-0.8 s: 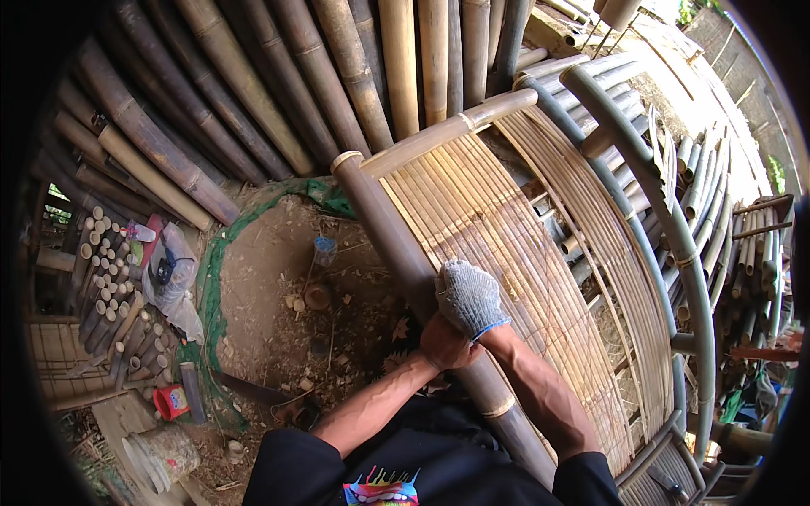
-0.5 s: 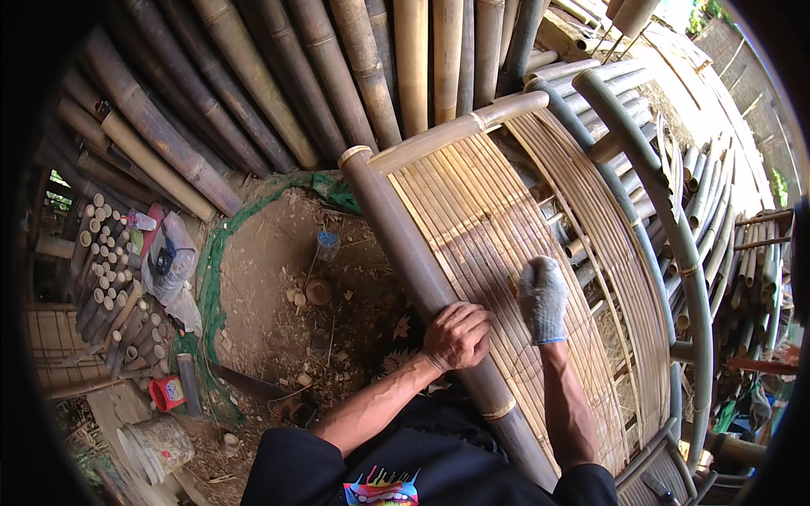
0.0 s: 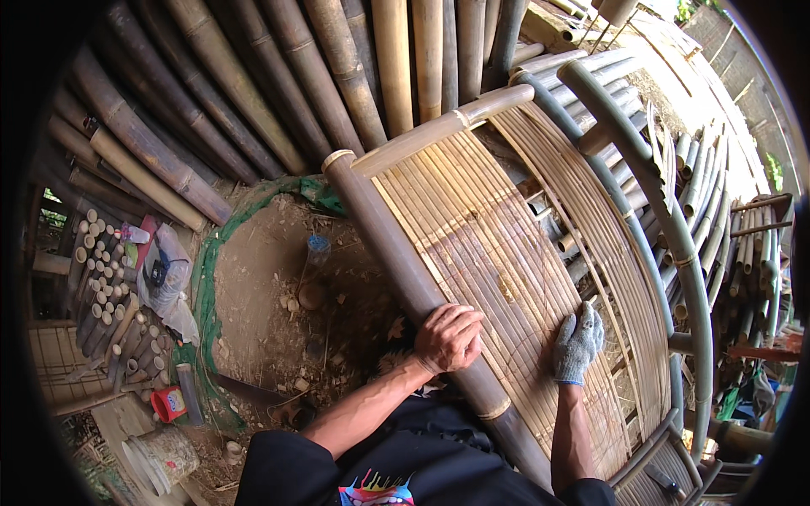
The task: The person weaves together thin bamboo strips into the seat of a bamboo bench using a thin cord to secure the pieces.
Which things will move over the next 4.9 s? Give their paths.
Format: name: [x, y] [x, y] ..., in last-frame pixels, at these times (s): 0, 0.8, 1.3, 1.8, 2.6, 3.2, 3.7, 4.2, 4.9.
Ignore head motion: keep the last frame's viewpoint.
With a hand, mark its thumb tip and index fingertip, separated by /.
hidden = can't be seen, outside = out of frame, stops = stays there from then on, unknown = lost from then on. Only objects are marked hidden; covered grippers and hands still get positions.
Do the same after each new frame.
left hand: [474, 332]/[480, 324] [473, 331]/[480, 323] [473, 330]/[479, 324] [474, 329]/[479, 321] [454, 266]/[444, 230] [450, 272]/[446, 237] [456, 272]/[450, 238] [447, 270]/[445, 237] [561, 372]/[584, 349]
right hand: [573, 318]/[588, 302] [572, 317]/[588, 303] [572, 317]/[588, 303] [570, 317]/[587, 304] [569, 318]/[586, 305] [573, 319]/[588, 304] [576, 318]/[590, 305] [570, 320]/[586, 306] [586, 451]/[593, 446]

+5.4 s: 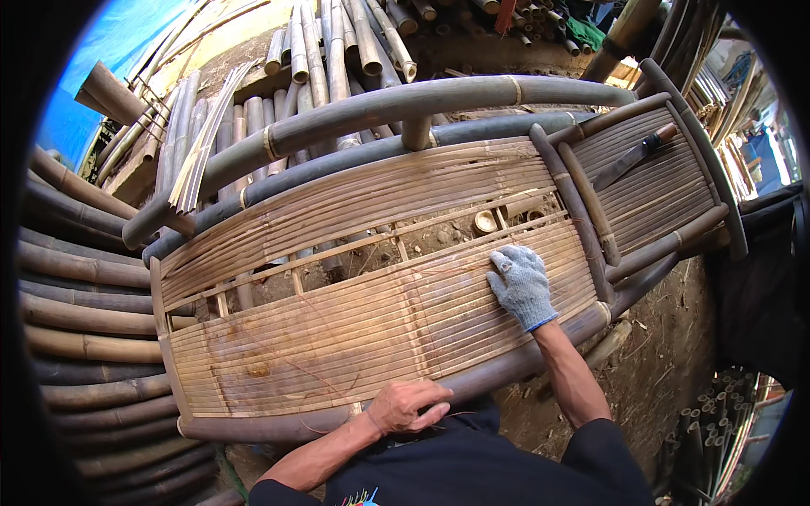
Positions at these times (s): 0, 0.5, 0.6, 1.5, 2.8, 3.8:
thin reddish-brown cord: [424, 281] [459, 283] [460, 286] [410, 267] [423, 302] [356, 382]
left hand: [441, 409]/[444, 398] [438, 290]/[441, 265] [445, 288]/[451, 273] [365, 255]/[368, 251] [415, 274]/[408, 269] outside
right hand: [491, 273]/[496, 257] [488, 290]/[493, 291] [489, 302]/[495, 300] [540, 201]/[538, 204] [513, 274]/[507, 283] [730, 310]/[750, 283]

